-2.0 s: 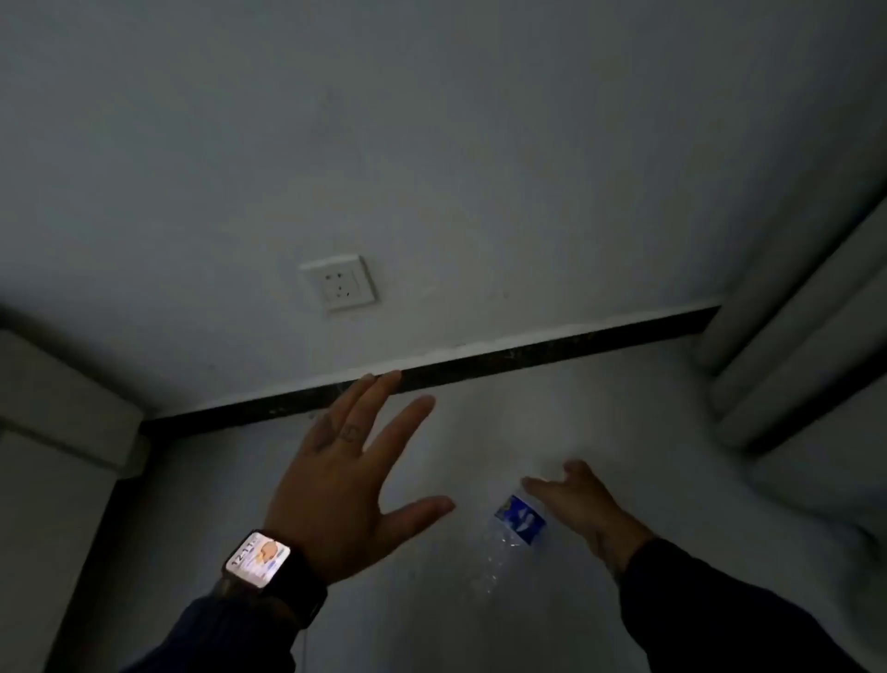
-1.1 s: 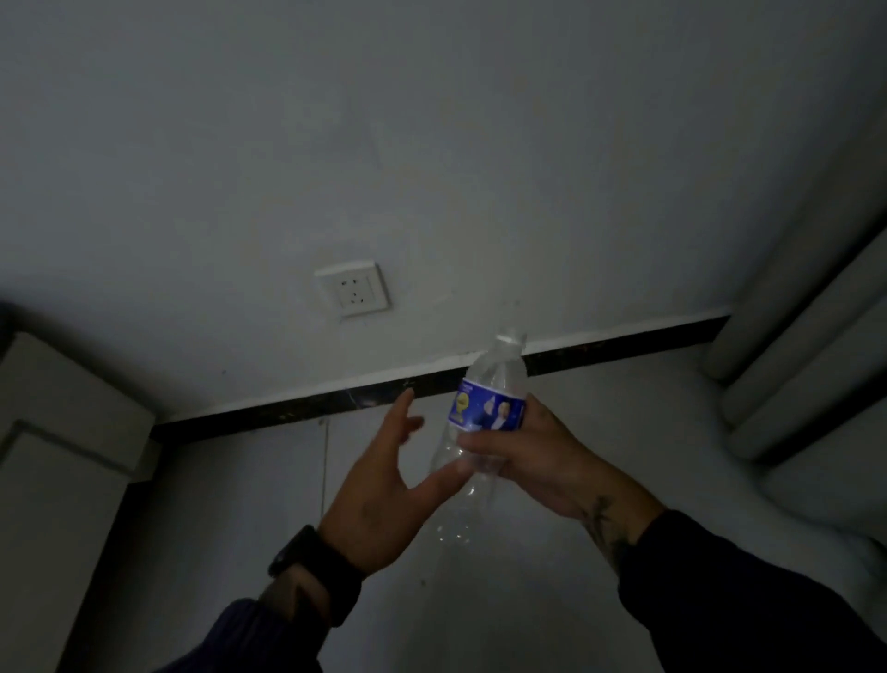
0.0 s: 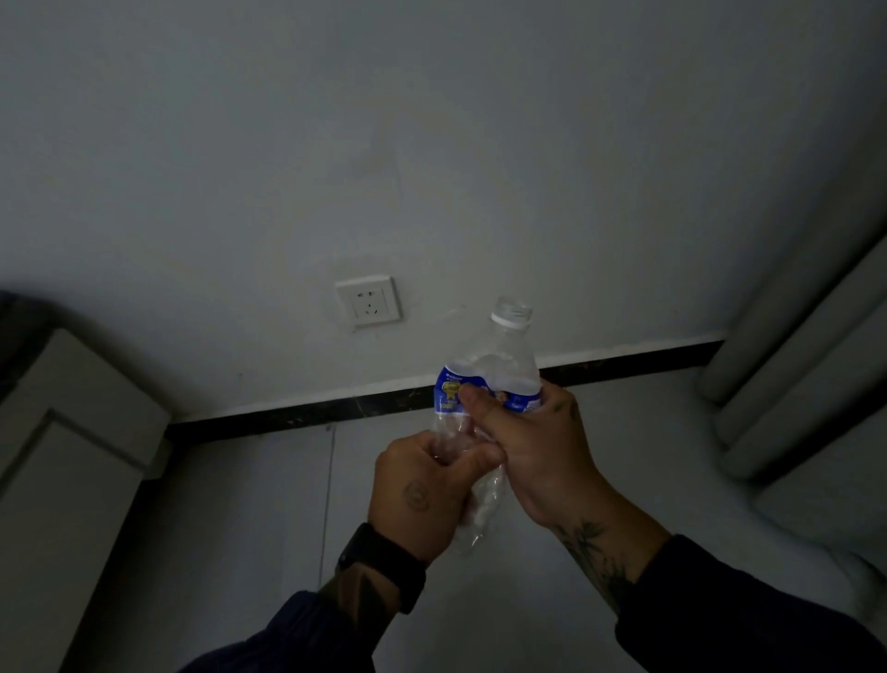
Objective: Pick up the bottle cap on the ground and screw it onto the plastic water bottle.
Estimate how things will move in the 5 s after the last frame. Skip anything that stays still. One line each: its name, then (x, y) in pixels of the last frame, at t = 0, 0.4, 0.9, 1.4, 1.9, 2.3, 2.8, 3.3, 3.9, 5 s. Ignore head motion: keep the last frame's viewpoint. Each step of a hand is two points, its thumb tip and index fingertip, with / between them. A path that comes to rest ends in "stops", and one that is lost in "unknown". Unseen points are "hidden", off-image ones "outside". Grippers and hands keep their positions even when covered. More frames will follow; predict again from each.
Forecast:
clear plastic water bottle with blue label: (484, 422) (487, 433) (557, 451) (548, 457) (573, 438) (530, 434) (471, 423) (464, 434) (510, 445) hidden
small white bottle cap: (454, 518) (454, 518) (454, 518) (455, 500) (457, 483) (443, 381) (425, 386) (431, 413) (448, 416) hidden
left hand: (497, 444)/(483, 469) (475, 441)/(486, 473) (432, 485)/(404, 455) (466, 545)/(466, 502) (463, 489)/(465, 470) (454, 399)/(462, 357) (442, 397)/(439, 367) (445, 377)/(450, 421) (463, 405)/(468, 421) unknown
right hand: (461, 392)/(468, 377) (455, 400)/(468, 387) (527, 419)/(538, 409) (557, 453)/(560, 441) (546, 448)/(556, 439) (512, 432)/(540, 446) (541, 423)/(547, 434) (560, 420)/(553, 426) (559, 447)/(561, 445) unknown

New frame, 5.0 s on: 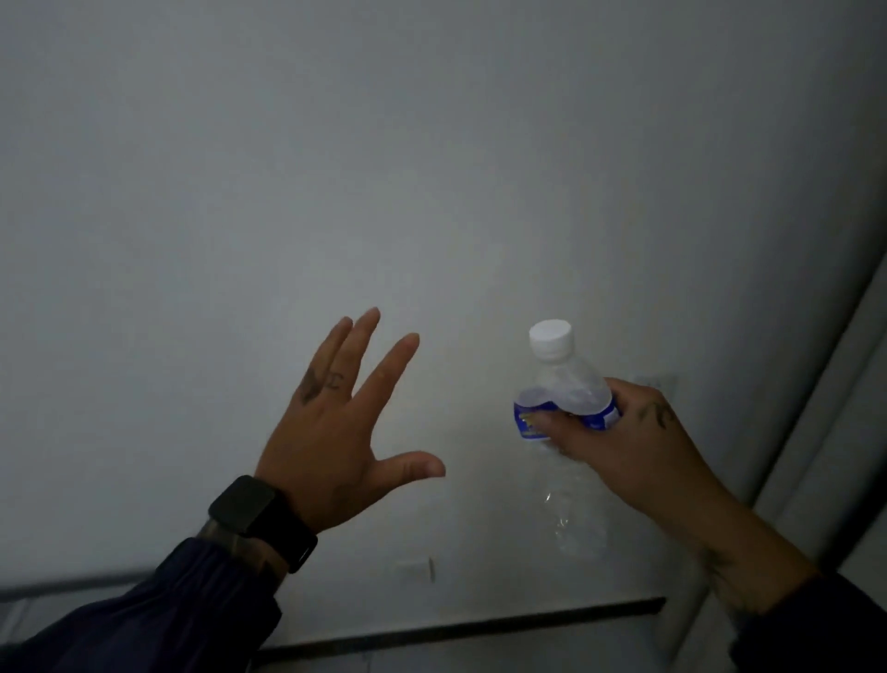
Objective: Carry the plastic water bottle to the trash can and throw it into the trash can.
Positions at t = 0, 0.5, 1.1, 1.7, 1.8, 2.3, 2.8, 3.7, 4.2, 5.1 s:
clear plastic water bottle with blue label: (568, 447) outside hidden hidden hidden hidden hidden hidden hidden hidden
small white bottle cap: (552, 337) outside hidden hidden hidden hidden hidden hidden hidden hidden
left hand: (445, 463)/(407, 333) outside unknown
right hand: (536, 421)/(551, 405) outside unknown

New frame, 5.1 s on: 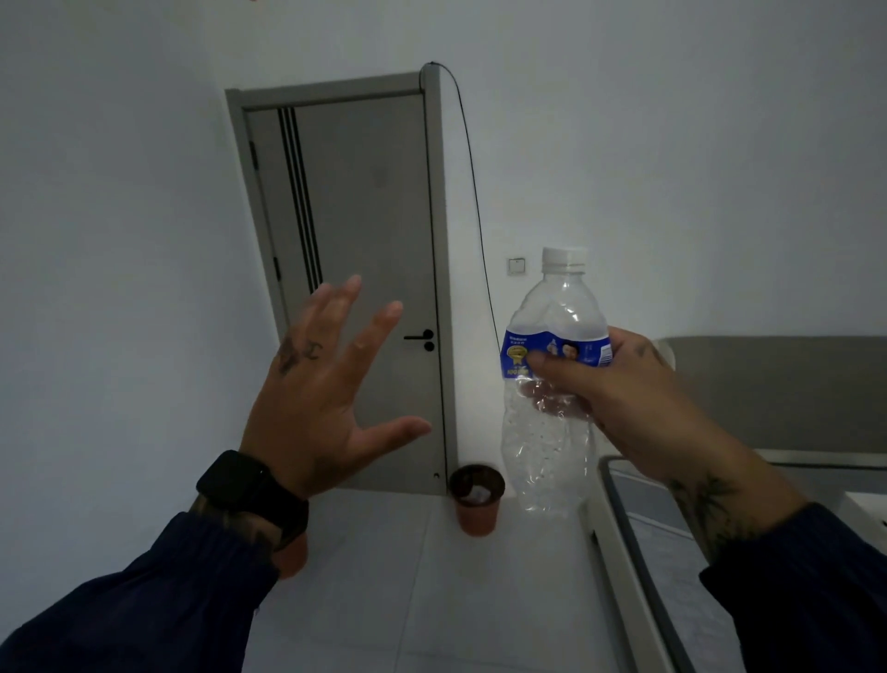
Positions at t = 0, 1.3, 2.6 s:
clear plastic water bottle with blue label: (552, 384) (490, 267) (484, 451)
small white bottle cap: (564, 258) (493, 231) (495, 422)
left hand: (426, 416)/(394, 300) (454, 273)/(445, 247) (473, 439)/(467, 418)
right hand: (531, 361)/(533, 338) (485, 259)/(486, 254) (487, 444)/(486, 439)

